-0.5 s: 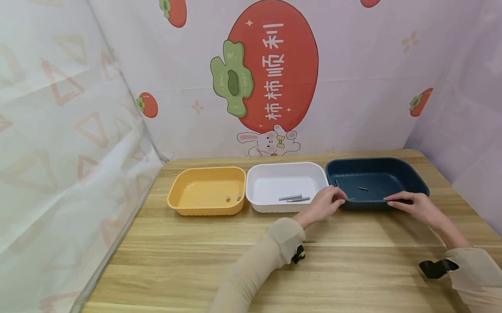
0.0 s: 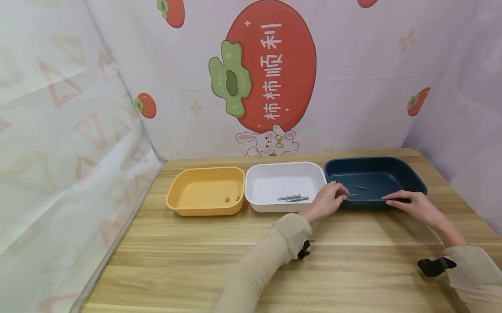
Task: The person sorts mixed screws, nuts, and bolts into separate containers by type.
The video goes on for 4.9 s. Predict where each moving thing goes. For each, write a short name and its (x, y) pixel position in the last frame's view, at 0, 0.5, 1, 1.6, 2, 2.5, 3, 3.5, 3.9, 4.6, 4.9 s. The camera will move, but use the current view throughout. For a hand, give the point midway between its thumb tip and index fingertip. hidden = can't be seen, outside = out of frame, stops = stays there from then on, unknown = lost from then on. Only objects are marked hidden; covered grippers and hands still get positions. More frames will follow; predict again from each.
thin metal screw: (353, 195) (352, 187) (351, 180) hidden hidden hidden hidden hidden hidden hidden hidden
left hand: (349, 196) (350, 193) (347, 196) (341, 204) (335, 214) (323, 223) (315, 232) (310, 241) stops

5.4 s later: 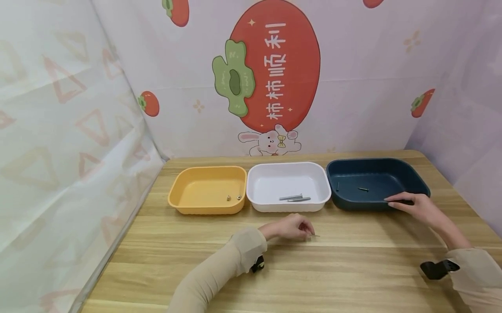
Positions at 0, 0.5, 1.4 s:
thin metal screw: (315, 236) (323, 224) hidden
left hand: (312, 238) (323, 227) unknown

